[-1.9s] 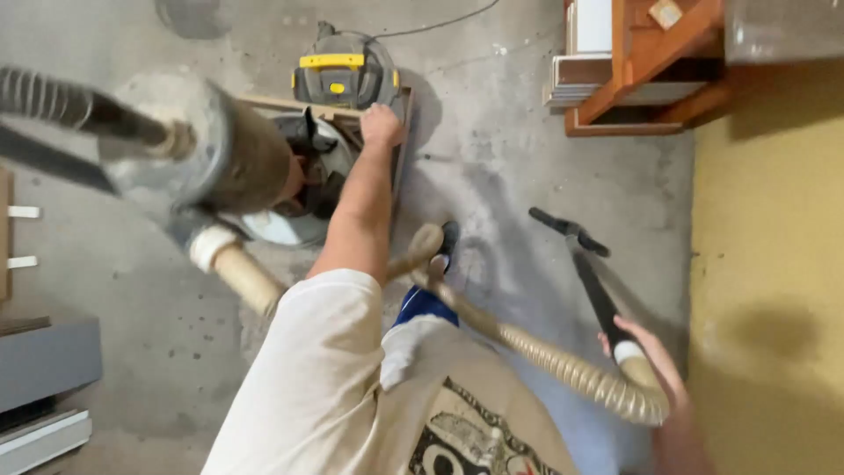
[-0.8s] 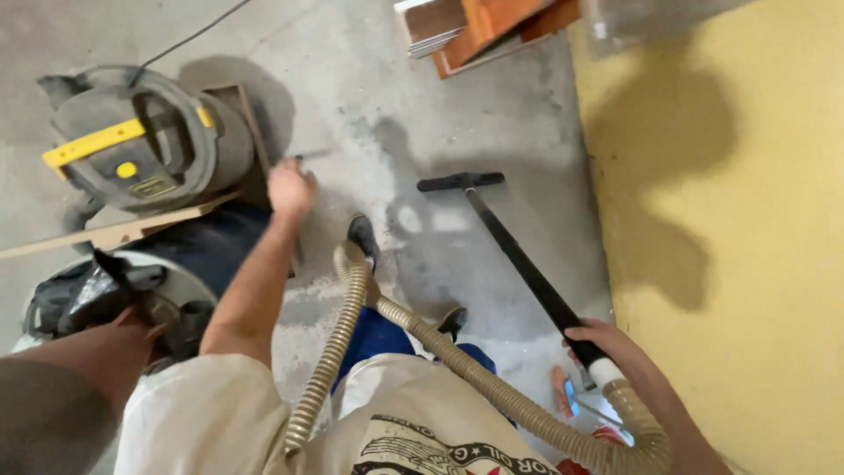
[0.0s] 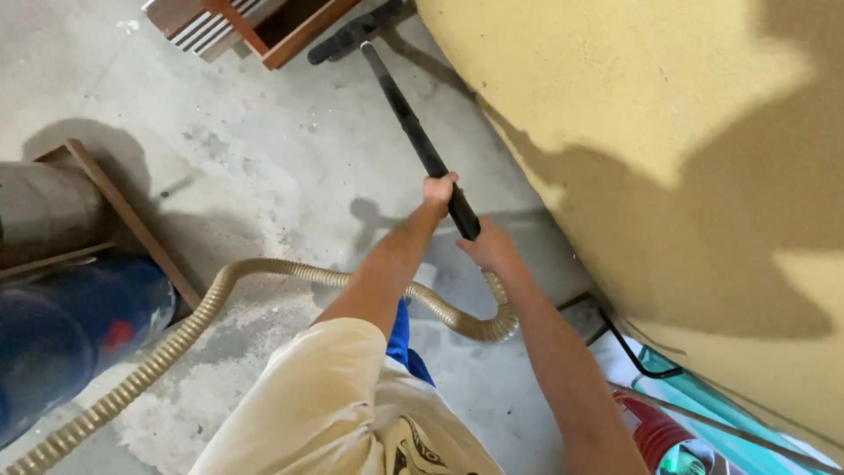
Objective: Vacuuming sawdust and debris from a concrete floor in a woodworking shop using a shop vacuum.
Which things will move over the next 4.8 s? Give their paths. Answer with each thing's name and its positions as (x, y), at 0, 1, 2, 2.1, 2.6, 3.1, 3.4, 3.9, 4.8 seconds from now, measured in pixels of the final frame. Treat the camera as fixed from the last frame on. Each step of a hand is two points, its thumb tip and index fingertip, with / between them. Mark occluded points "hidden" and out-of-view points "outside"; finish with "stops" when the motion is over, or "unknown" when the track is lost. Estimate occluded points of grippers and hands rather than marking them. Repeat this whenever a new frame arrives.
black vacuum wand with floor nozzle: (413, 128) (467, 163) (444, 89) (438, 73) (464, 99) (549, 212) (605, 310) (578, 289) (494, 167)
beige ribbed vacuum hose: (270, 265) (318, 274) (307, 283) (303, 275) (308, 276) (350, 352) (379, 397) (368, 390) (306, 309)
left hand: (462, 175)/(446, 178) (502, 216)/(480, 215) (468, 151)/(450, 148) (460, 136)/(444, 134) (487, 165)/(471, 165) (584, 288)/(562, 277) (633, 400)/(594, 373) (604, 355)/(575, 339) (507, 233)/(490, 223)
right hand: (453, 241)/(474, 227) (510, 269)/(519, 254) (464, 212)/(474, 192) (453, 192)/(461, 178) (479, 224)/(486, 210) (561, 365)/(572, 334) outside/(632, 454) (587, 445)/(591, 422) (495, 283)/(503, 266)

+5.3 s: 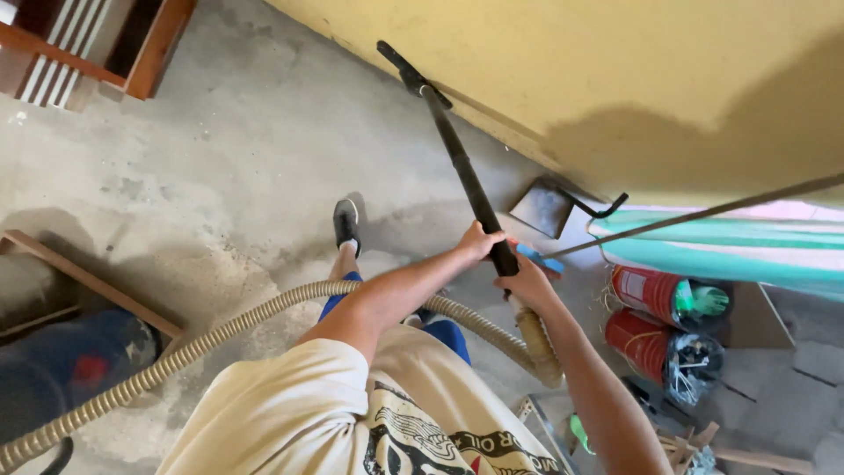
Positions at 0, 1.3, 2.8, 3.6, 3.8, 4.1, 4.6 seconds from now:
black vacuum wand with floor nozzle: (460, 161) (366, 88) (633, 258) (416, 124) (347, 68) (297, 37) outside
beige ribbed vacuum hose: (270, 306) (196, 294) (490, 415) (220, 299) (141, 291) (151, 273) outside
left hand: (508, 233)/(492, 227) (411, 145)/(397, 144) (688, 361)/(684, 334) (471, 182)/(464, 175) (425, 126)/(425, 119) (342, 67)/(348, 74) outside
right hand: (494, 285)/(505, 256) (391, 182)/(400, 176) (709, 439)/(721, 403) (442, 233)/(459, 232) (398, 175)/(414, 183) (299, 96)/(325, 97) outside

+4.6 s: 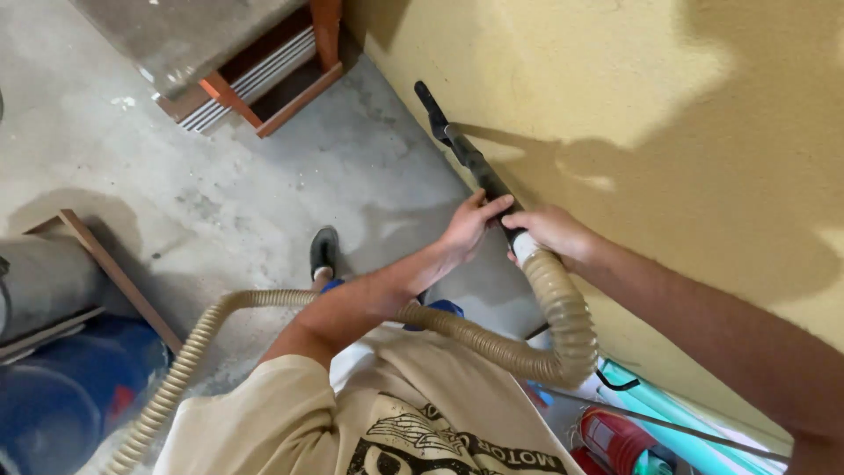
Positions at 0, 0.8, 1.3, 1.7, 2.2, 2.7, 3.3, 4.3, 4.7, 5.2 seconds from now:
black vacuum wand with floor nozzle: (471, 158) (402, 147) (416, 161) (450, 203) (487, 284) (520, 361) (535, 446) (543, 454) outside (468, 461)
beige ribbed vacuum hose: (264, 298) (252, 264) (338, 315) (374, 345) (377, 402) (389, 439) outside outside outside outside
left hand: (516, 195)/(507, 195) (456, 174)/(435, 181) (465, 198)/(432, 196) (491, 240)/(459, 235) (521, 331)/(492, 317) (539, 412)/(513, 391) outside outside/(523, 474) outside outside
right hand: (502, 223)/(510, 230) (476, 226)/(477, 221) (483, 237)/(493, 231) (516, 282)/(517, 280) (540, 381)/(545, 373) (551, 472)/(555, 467) outside outside outside outside

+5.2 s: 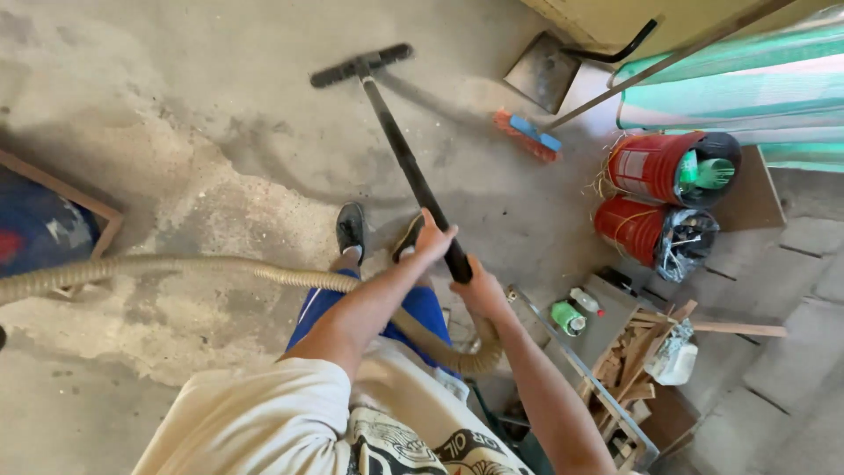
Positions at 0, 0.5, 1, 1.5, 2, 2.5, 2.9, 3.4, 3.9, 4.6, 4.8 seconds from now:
black vacuum wand with floor nozzle: (407, 164) (475, 149) (477, 213) (359, 118) (302, 132) (276, 181) outside outside outside outside outside
beige ribbed vacuum hose: (251, 268) (287, 243) (304, 286) (257, 256) (197, 166) (177, 290) (59, 238) outside outside outside outside
left hand: (457, 227)/(422, 210) (515, 240)/(499, 214) (523, 305)/(513, 281) (452, 284)/(426, 276) (379, 222)/(365, 200) (310, 259)/(307, 256) (175, 214)/(162, 191) outside outside outside outside
right hand: (448, 288)/(463, 262) (489, 277)/(509, 246) (516, 350)/(528, 312) (438, 215)/(436, 177) (404, 224)/(402, 182) (398, 253)/(391, 216) (130, 131)/(127, 88) outside outside outside outside

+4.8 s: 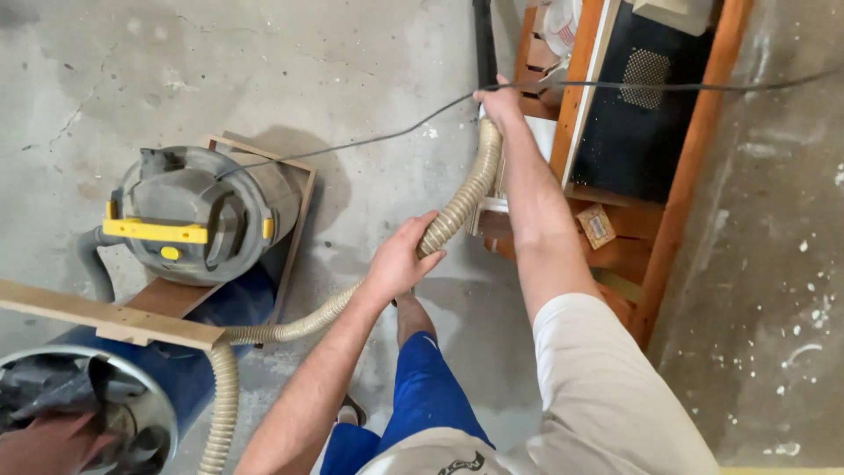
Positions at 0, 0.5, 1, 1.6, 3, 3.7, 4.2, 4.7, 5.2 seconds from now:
black vacuum wand with floor nozzle: (484, 33) (480, 32) (412, 232) (398, 364) (394, 135) (354, 294) (330, 65) outside (329, 172)
beige ribbed vacuum hose: (297, 329) (306, 348) (272, 431) outside (278, 412) (221, 472) (239, 404) (248, 329) (265, 419)
left hand: (440, 260)/(436, 215) (449, 252)/(438, 212) (427, 449)/(427, 409) outside (414, 402)/(411, 378) outside/(360, 457) (318, 322)/(300, 297) (357, 242)/(336, 198) (380, 397)/(364, 361)
right hand: (474, 98)/(495, 79) (468, 111)/(487, 92) (436, 340)/(454, 309) outside/(452, 448) (422, 243)/(439, 213) (388, 381)/(403, 351) (360, 159)/(378, 131) (323, 40)/(321, 23) (389, 267)/(399, 235)

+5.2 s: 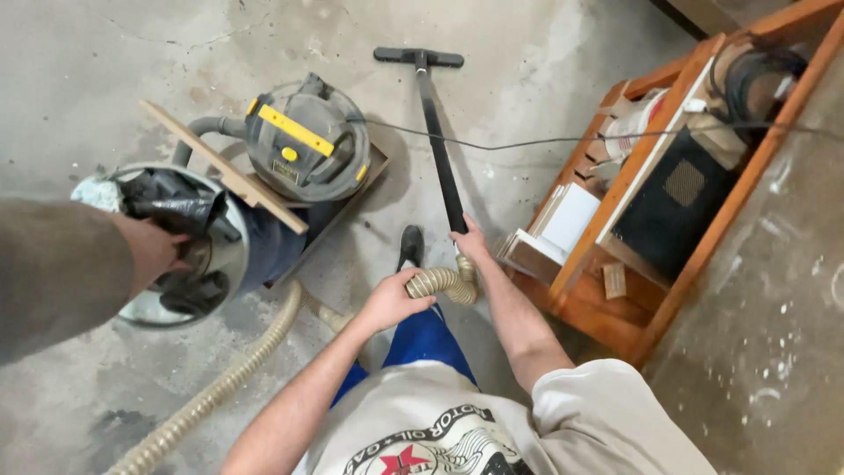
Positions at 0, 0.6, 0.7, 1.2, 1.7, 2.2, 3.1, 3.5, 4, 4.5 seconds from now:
black vacuum wand with floor nozzle: (437, 142) (420, 317) (404, 333) (387, 419) (411, 417) (381, 336) outside outside outside outside
beige ribbed vacuum hose: (310, 303) (277, 395) (282, 411) (289, 445) (295, 462) (203, 409) outside outside (16, 463) outside
left hand: (436, 302)/(428, 274) outside/(410, 474) outside outside outside outside outside outside outside outside
right hand: (447, 233)/(462, 214) (422, 420)/(440, 391) (404, 429)/(424, 397) outside outside (361, 400)/(384, 379) outside outside outside outside

